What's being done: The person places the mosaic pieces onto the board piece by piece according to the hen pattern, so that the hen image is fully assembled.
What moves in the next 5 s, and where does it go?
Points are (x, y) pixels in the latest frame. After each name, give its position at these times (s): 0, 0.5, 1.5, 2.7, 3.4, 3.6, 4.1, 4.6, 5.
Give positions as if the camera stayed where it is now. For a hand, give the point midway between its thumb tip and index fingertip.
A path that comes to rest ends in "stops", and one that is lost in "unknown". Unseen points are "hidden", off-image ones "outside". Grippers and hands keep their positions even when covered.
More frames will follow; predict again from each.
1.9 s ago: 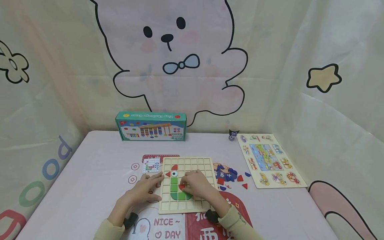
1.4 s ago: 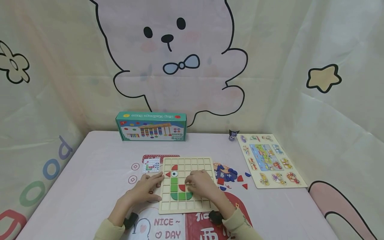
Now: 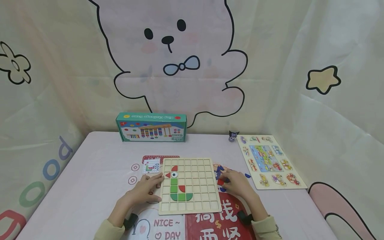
red square tile: (220, 182) (221, 181) (205, 185) (189, 189) stops
right hand: (223, 184) (224, 183) (207, 186) (192, 190) (197, 186) (202, 185) (219, 182) (233, 181) (240, 181)

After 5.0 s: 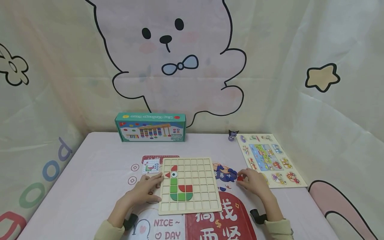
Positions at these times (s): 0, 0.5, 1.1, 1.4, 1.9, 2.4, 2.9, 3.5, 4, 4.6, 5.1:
red quarter-circle tile: (240, 178) (240, 178) (240, 177) (240, 177) (240, 177) (238, 175) (226, 177) (211, 182) (202, 187) (197, 189) (196, 188)
right hand: (240, 180) (242, 179) (242, 180) (242, 180) (242, 180) (240, 178) (228, 180) (214, 184) (204, 188) (199, 188) (199, 188)

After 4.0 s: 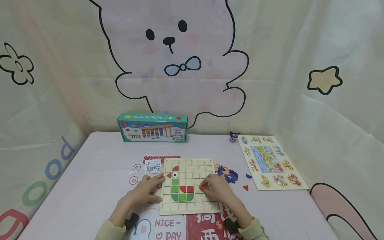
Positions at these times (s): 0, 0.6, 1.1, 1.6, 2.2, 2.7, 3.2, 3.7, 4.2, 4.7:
red triangle tile: (246, 187) (246, 187) (246, 187) (246, 187) (246, 187) (246, 187) (246, 187) (246, 188) (243, 188) (231, 188)
right hand: (205, 189) (200, 189) (200, 189) (200, 189) (217, 186) (233, 188) (246, 189) (248, 190) (245, 191) (234, 190)

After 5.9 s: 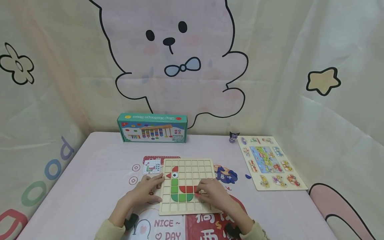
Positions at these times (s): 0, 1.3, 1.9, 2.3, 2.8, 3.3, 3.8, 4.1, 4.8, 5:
red triangle tile: (197, 195) (181, 206) stops
blue semicircle tile: (220, 169) (220, 169) (220, 169) (220, 169) (220, 169) (220, 169) (219, 169) (217, 170) (212, 172) (209, 174)
right hand: (198, 197) (183, 213) (185, 210) (195, 198) (210, 183) (220, 174) (220, 172) (220, 172) (215, 174) (211, 176)

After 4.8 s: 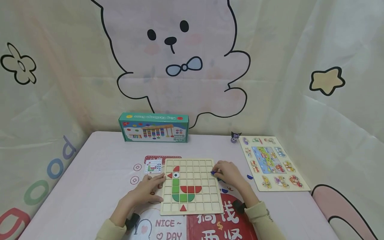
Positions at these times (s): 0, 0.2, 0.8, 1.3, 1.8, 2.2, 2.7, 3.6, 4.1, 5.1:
blue semicircle tile: (214, 173) (210, 174) (202, 180) (199, 183) stops
blue semicircle tile: (224, 191) (224, 191) hidden hidden hidden hidden hidden (224, 190) (224, 189) (214, 178)
right hand: (216, 175) (212, 176) (204, 181) (201, 183) (202, 183) (209, 182) (218, 186) (227, 192) (226, 191) (216, 181)

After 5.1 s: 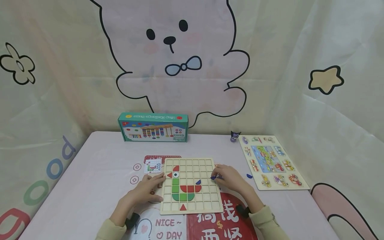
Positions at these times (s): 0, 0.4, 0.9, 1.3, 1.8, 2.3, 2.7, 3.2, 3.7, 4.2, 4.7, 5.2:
blue semicircle tile: (214, 177) (208, 177) (204, 175) stops
blue semicircle tile: hidden hidden hidden hidden hidden hidden hidden hidden (228, 169) (226, 168) (223, 170) (218, 173)
right hand: (216, 180) (210, 178) (206, 177) (206, 176) (207, 176) (213, 176) (219, 177) (226, 175) (227, 171) (225, 169) (225, 172) (221, 175)

